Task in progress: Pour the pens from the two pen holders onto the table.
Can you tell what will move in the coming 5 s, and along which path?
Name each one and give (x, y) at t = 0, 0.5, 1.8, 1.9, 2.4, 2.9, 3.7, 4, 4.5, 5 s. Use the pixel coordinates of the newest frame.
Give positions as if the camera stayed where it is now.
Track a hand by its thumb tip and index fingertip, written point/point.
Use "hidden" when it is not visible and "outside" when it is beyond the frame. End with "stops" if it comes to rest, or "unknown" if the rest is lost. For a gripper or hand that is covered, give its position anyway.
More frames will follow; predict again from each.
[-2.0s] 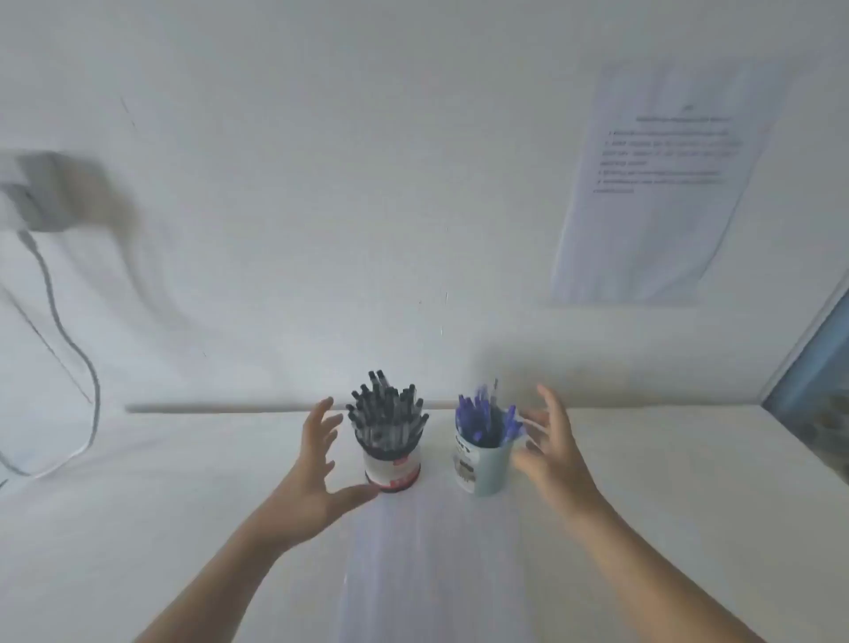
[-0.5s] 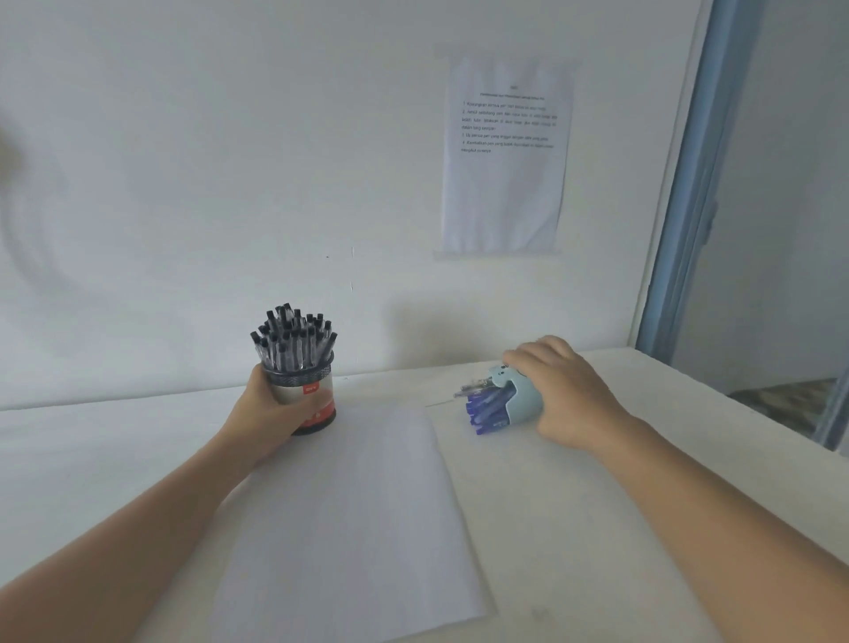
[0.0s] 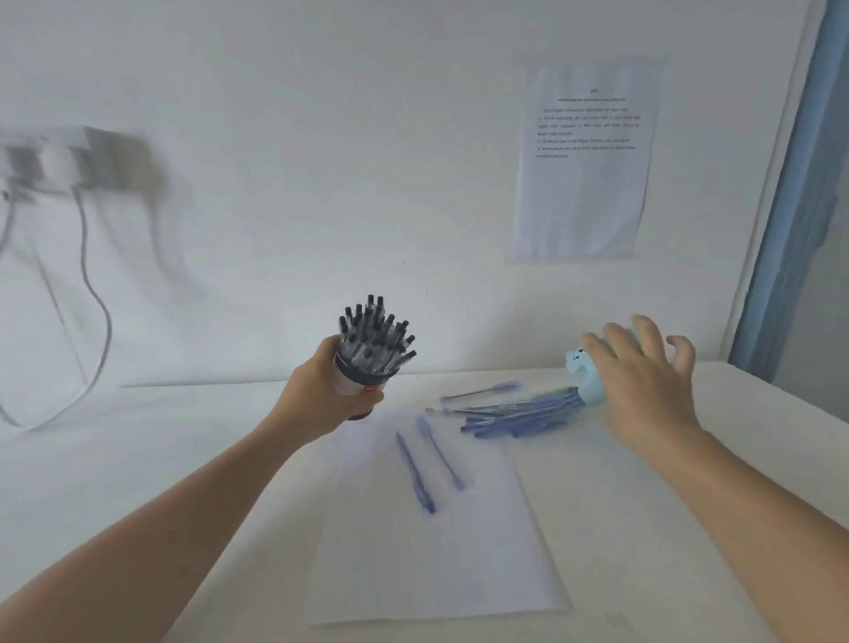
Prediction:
black mesh pen holder: (358, 381) (258, 410) (210, 399) (205, 392) (172, 380) (139, 416) (139, 414) (147, 396) (230, 429) (123, 505)
light blue pen holder: (593, 375) (576, 393) (586, 397) (586, 397) (588, 397) (618, 392) (644, 382) (636, 374) (648, 390) (639, 442)
bunch of black pens: (374, 338) (299, 403) (285, 443) (277, 445) (247, 466) stops
bunch of blue pens: (520, 415) (499, 423) (504, 427) (504, 427) (505, 428) (512, 429) (514, 438) stops
left hand: (376, 396)/(355, 355) (271, 442)/(278, 378) (164, 401)/(223, 371) (164, 388)/(217, 369) (132, 418)/(176, 356) (174, 414)/(87, 391) (177, 423)/(96, 383) (189, 400)/(100, 363) (270, 440)/(196, 367) (171, 499)/(74, 436)
right hand: (646, 411)/(600, 352) (606, 430)/(579, 377) (611, 437)/(583, 380) (612, 437)/(584, 380) (613, 435)/(587, 377) (620, 428)/(630, 383) (651, 434)/(638, 371) (644, 431)/(629, 360) (668, 436)/(648, 378) (614, 459)/(673, 408)

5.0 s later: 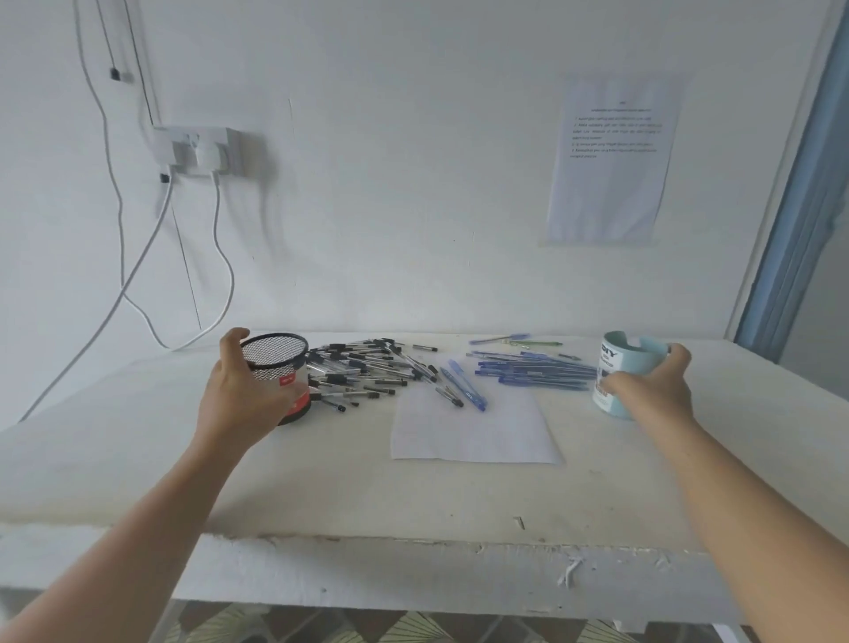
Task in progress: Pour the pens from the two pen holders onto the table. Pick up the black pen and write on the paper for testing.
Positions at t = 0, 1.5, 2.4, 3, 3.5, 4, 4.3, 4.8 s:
white sheet of paper: (472, 414) (567, 469) (551, 470) stops
clear pen with black grip: hidden (518, 457) (518, 457) (469, 396) (467, 359) (459, 339) (468, 335) (447, 377)
left hand: (305, 379)/(249, 333) (425, 397)/(440, 403) (408, 414)/(414, 406) (409, 415)/(413, 408) stops
right hand: (608, 383)/(657, 350) (575, 449)/(534, 413) (482, 400)/(470, 389) (478, 396)/(475, 398) (470, 364)/(450, 366) (460, 364)/(455, 349) (457, 310)/(432, 354) (412, 412)/(435, 405)

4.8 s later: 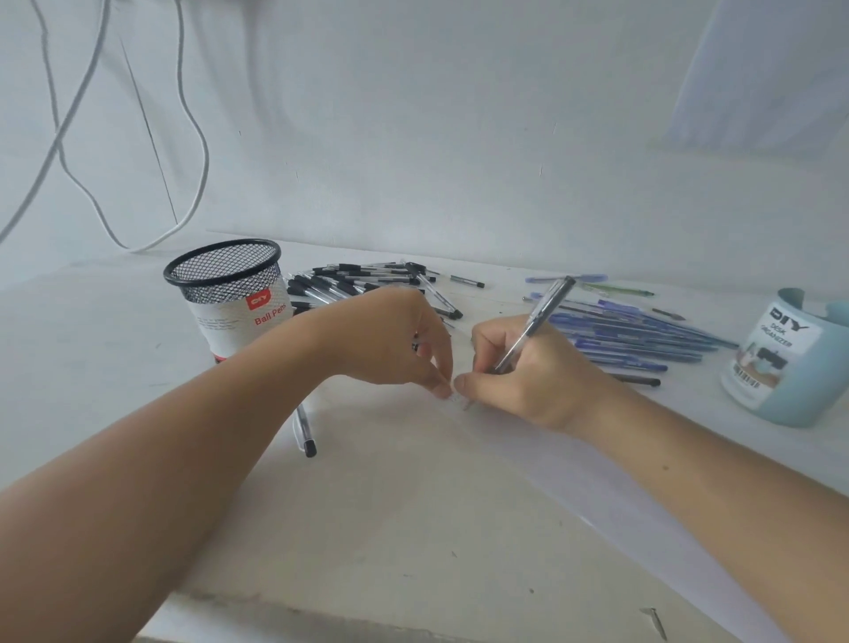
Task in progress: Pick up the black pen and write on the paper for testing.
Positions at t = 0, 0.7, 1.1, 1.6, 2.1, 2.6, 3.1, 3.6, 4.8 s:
clear pen with black grip: (523, 339) (525, 341) (527, 341) (527, 340) (538, 335) (549, 301) (584, 338) (830, 437) hidden
clear pen with black grip: (608, 377) (608, 377) (608, 377) (608, 377) (608, 377) (608, 377) (608, 377) (608, 377) (584, 379)
left hand: (460, 389)/(460, 376) (458, 392)/(458, 379) (460, 391)/(458, 380) (460, 392)/(458, 380) (459, 391)/(458, 380) (451, 386)/(485, 373) (471, 368)/(479, 381) (470, 372)/(480, 388) (460, 382)/(470, 373)
right hand: (456, 384)/(498, 382) (453, 381)/(500, 382) (458, 381)/(502, 381) (462, 380)/(501, 379) (470, 368)/(510, 371) (538, 267)/(516, 298) (597, 337)/(577, 347) outside (585, 375)/(552, 380)

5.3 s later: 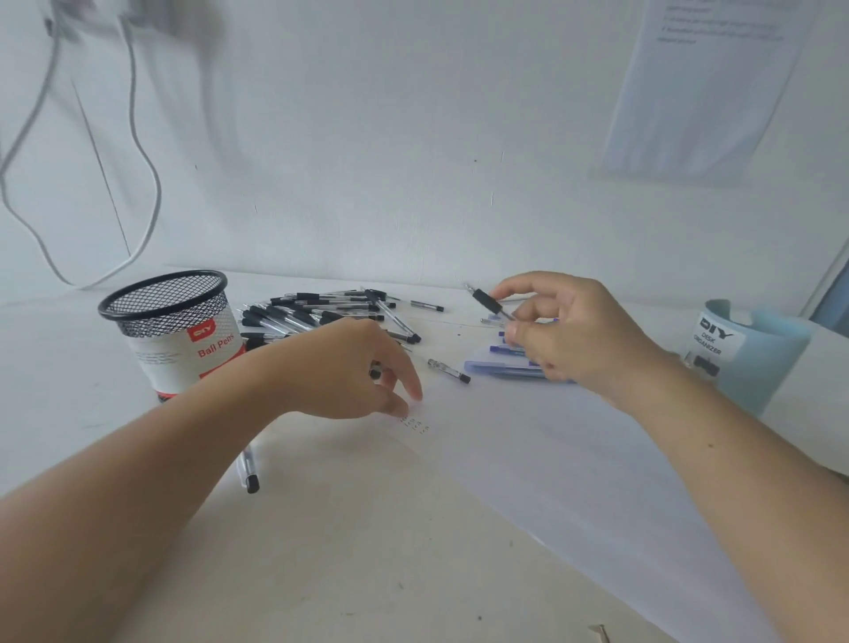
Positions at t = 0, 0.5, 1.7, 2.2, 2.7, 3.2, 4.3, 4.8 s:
clear pen with black grip: (513, 321) (537, 319) (497, 364) (495, 365) (494, 365) (502, 358) (505, 299) (497, 308)
right hand: (511, 327)/(490, 301) (535, 300)/(534, 326) (426, 405)/(463, 405) (427, 406)/(466, 406) (428, 404)/(461, 405) (438, 390)/(478, 387) (491, 274)/(469, 293) (488, 301)/(464, 295)

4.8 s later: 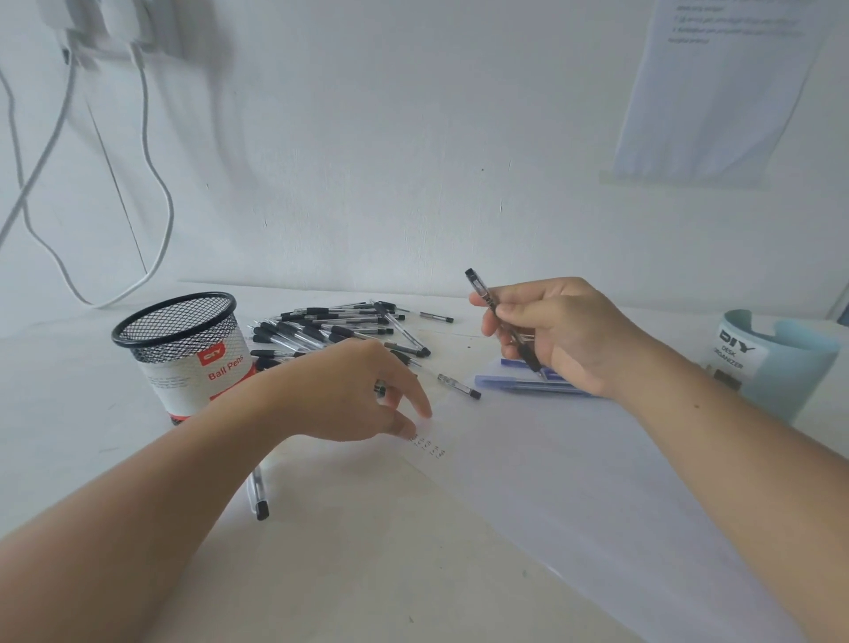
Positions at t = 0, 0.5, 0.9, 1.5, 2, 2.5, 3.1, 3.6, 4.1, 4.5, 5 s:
clear pen with black grip: (507, 325) (509, 319) (483, 316) (464, 338) stops
clear pen with black grip: (419, 314) (419, 314) (419, 314) (419, 314) (422, 313) (505, 245) (482, 373) (503, 363) (519, 363) (511, 344) (497, 374)
right hand: (497, 316)/(473, 310) (507, 312)/(486, 324) (493, 320)/(475, 320) (459, 312)/(448, 310) (456, 320)/(452, 324) (511, 173)/(497, 194) (469, 286)/(443, 399) (461, 328)/(473, 393) (506, 367)/(491, 291) (466, 353)/(487, 346) (434, 379)/(443, 423)

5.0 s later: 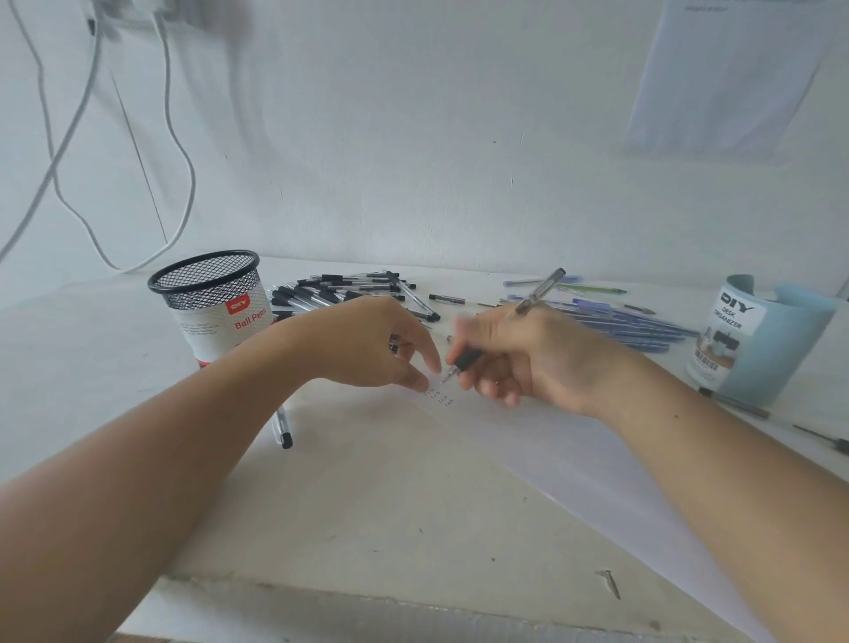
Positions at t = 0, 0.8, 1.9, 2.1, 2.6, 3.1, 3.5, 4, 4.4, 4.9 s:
clear pen with black grip: (504, 325) (501, 340) (506, 336) (527, 321) (536, 318) (530, 288) (482, 266) (469, 293) (460, 292) (460, 292)
clear pen with black grip: (451, 340) (451, 340) (451, 340) (451, 340) (451, 340) (451, 340) (451, 340) (451, 340) (455, 339) (498, 279)
right hand: (445, 327)/(453, 369) (444, 381)/(483, 380) (453, 375)/(490, 375) (491, 339)/(507, 343) (524, 276)/(500, 274) (513, 284)/(501, 267) (491, 270)/(474, 265) (484, 289)/(466, 294) (448, 335)/(466, 334) (497, 252)/(513, 261)

